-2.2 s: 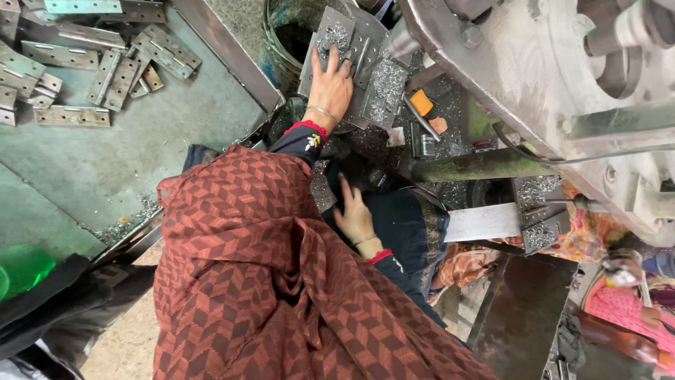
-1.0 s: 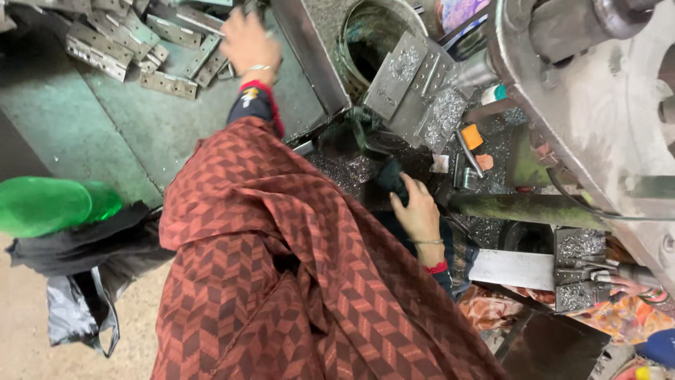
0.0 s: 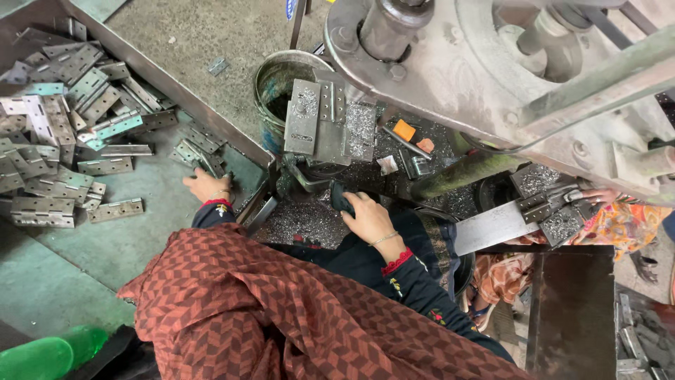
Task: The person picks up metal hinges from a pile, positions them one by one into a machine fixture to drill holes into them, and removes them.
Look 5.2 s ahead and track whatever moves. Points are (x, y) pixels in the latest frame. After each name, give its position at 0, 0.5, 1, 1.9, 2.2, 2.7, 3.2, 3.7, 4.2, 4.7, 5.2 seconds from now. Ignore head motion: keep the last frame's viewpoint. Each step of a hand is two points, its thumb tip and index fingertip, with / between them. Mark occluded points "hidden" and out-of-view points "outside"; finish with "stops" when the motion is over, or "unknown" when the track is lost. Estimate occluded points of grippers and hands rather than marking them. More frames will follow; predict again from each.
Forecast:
steel butt hinge: (332, 102) (332, 102) (332, 102) (335, 99) (335, 98) (334, 95) (331, 87) hidden hidden hidden hidden
steel butt hinge: (211, 163) (208, 168) (284, 122) (334, 134) (334, 134) (334, 131) (334, 121) (331, 117) (337, 110) (336, 118) (333, 141)
black padded lever handle: (342, 196) (342, 199) (341, 201) (336, 212) (339, 209) (336, 214) (334, 217) (334, 223) (337, 216) (340, 205) (343, 197)
left hand: (227, 178)/(202, 173) (209, 171)/(197, 173) (283, 134)/(275, 127) (328, 151)/(322, 146) (330, 153)/(324, 148) (330, 154)/(325, 146) (328, 140)/(325, 134) (326, 136)/(322, 130) (332, 139)/(327, 131) (331, 145)/(327, 137) (329, 164)/(323, 156)
right hand: (343, 214)/(344, 195) (341, 214)/(343, 195) (341, 217)/(343, 197) (341, 241)/(344, 207) (341, 230)/(346, 197) (339, 240)/(344, 205) (340, 243)/(343, 207) (338, 246)/(340, 212) (339, 241)/(342, 209) (343, 224)/(346, 196) (346, 218)/(349, 189)

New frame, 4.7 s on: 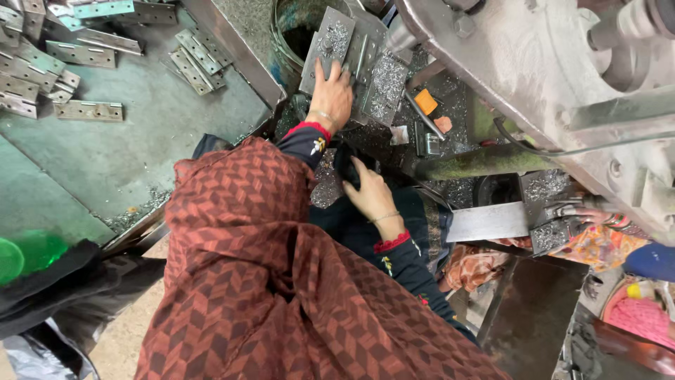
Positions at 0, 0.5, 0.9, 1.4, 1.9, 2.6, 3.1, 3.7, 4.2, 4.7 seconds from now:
steel butt hinge: (363, 58) (355, 86) (357, 92) (352, 99) (357, 74) (360, 63) (362, 53) (359, 44) (353, 47) (353, 47)
steel butt hinge: (193, 70) (193, 70) (193, 70) (193, 70) (193, 70) (193, 70) (193, 70) (193, 70) (193, 70) (171, 65)
black padded lever handle: (347, 161) (352, 154) (353, 159) (353, 159) (345, 164) (339, 179) (337, 179) (334, 180) (341, 167) (335, 163)
left hand: (349, 90)/(345, 79) (344, 112)/(338, 101) (353, 96)/(352, 90) (336, 87)/(339, 69) (350, 92)/(346, 82) (347, 88)/(345, 81) (348, 79)/(346, 69) (345, 83)/(343, 69) (213, 31)/(202, 16) (199, 79)/(180, 77)
right hand: (345, 183)/(354, 153) (349, 177)/(359, 145) (372, 142)/(392, 115) (361, 124)/(364, 101) (342, 193)/(355, 157) (338, 204)/(350, 168) (338, 205)/(347, 170) (333, 203)/(342, 169) (342, 189)/(349, 157) (340, 187)/(347, 154)

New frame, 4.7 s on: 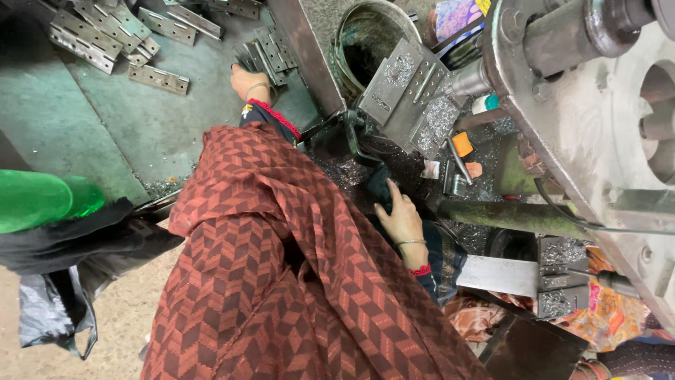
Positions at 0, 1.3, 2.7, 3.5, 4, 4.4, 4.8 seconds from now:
steel butt hinge: (425, 82) (438, 72) hidden hidden hidden hidden hidden
steel butt hinge: (251, 60) (414, 108) (424, 94) (423, 83) (410, 124) (414, 123) (424, 134)
black padded lever handle: (379, 184) (394, 177) (376, 194) (382, 183) (389, 186) stops
left hand: (270, 77)/(253, 72) (401, 129)/(395, 123) (404, 116)/(403, 104) (402, 115)/(400, 104) (393, 150)/(393, 136) (413, 126)/(410, 120) (393, 116)/(405, 95)
right hand: (377, 207)/(391, 178) (383, 199)/(397, 171) (362, 215)/(381, 189) (375, 206)/(389, 179) (383, 204)/(396, 177) (410, 179)/(433, 158) (436, 152)/(445, 144)

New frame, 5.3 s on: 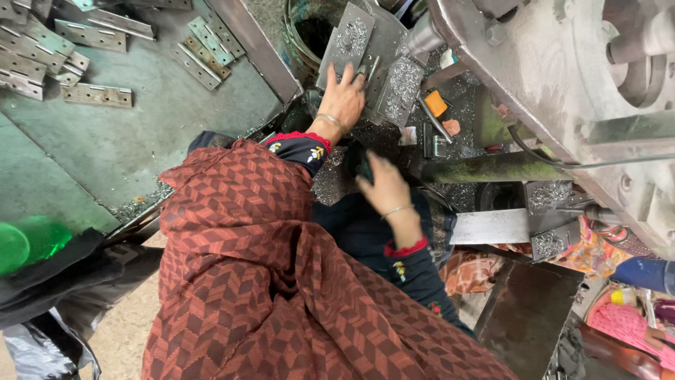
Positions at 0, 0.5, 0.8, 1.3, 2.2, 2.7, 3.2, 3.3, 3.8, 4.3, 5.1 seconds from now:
steel butt hinge: (372, 76) (370, 66) (374, 63) (374, 57) (380, 42) (380, 42) (380, 42) (380, 42) (380, 42) (379, 37) (382, 29)
steel butt hinge: (200, 62) (200, 62) (200, 62) (200, 62) (200, 62) (191, 54) (224, 4) (291, 35) (369, 85) (367, 78) (368, 74)
left hand: (359, 101)/(356, 93) (357, 90)/(354, 84) (359, 91)/(355, 85) (358, 95)/(354, 86) (245, 21)/(220, 11) (196, 67)/(167, 66) (250, 30)/(231, 4) (302, 62)/(287, 22) (360, 101)/(354, 90) stops
right hand: (360, 179)/(370, 149) (348, 190)/(359, 159) (343, 193)/(357, 161) (347, 194)/(359, 167) (351, 187)/(360, 158) (352, 184)/(360, 159) (352, 181)/(360, 156) (352, 180)/(360, 155) (349, 180)/(358, 154) (350, 178)/(360, 150) (347, 195)/(361, 160)

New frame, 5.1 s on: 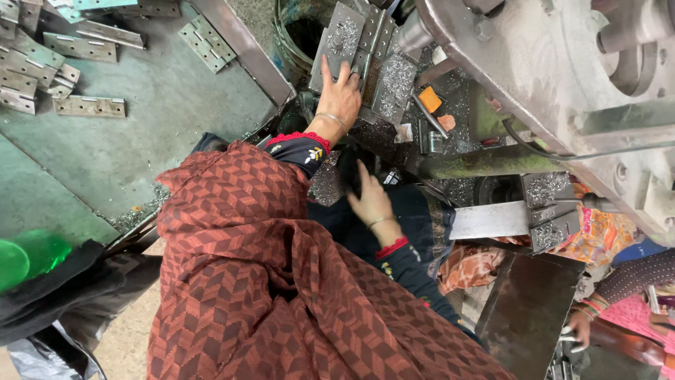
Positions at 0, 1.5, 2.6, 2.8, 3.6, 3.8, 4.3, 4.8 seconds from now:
steel butt hinge: (378, 32) (383, 16) hidden hidden hidden hidden hidden hidden
steel butt hinge: (365, 76) (370, 60) (374, 50) (373, 50) (363, 93) (358, 104) (371, 86) (365, 94)
black padded lever handle: (352, 167) (352, 169) (347, 172) (349, 173) (358, 163) (356, 163) (362, 157) (362, 157)
left hand: (355, 101)/(351, 92) (352, 84)/(350, 76) (356, 82)/(355, 71) (357, 84)/(353, 72) (344, 128)/(338, 121) (340, 129)/(336, 119) (351, 81)/(346, 77) (338, 82)/(344, 61)
right hand: (348, 196)/(360, 161) (349, 190)/(359, 159) (346, 193)/(356, 165) (348, 191)/(357, 165) (352, 184)/(361, 152) (351, 184)/(360, 153) (377, 138)/(397, 117) (380, 119)/(384, 107)

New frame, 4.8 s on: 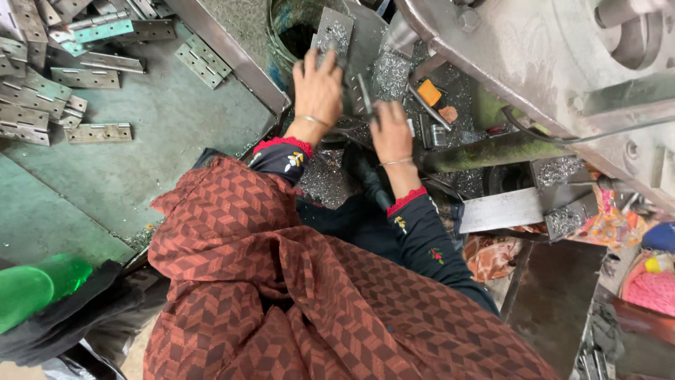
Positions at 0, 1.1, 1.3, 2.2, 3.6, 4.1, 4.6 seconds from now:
steel butt hinge: (362, 95) (359, 74) (358, 73) (364, 57) (359, 42) stops
steel butt hinge: (202, 61) (202, 61) (202, 61) (202, 61) (184, 62) (174, 31) (213, 84)
black padded lever handle: (358, 161) (347, 177) (347, 173) (343, 181) (339, 172) (337, 169) (349, 162)
left hand: (334, 86)/(337, 65) (346, 95)/(343, 88) (347, 94)/(343, 87) (350, 78)/(346, 70) (209, 50)/(185, 44) (209, 50)/(180, 34) (200, 57)/(181, 33)
right hand: (379, 117)/(382, 106) (347, 203)/(355, 167) (350, 196)/(358, 162) (346, 209)/(355, 173) (351, 187)/(356, 157) (353, 186)/(359, 157) (353, 182)/(359, 153)

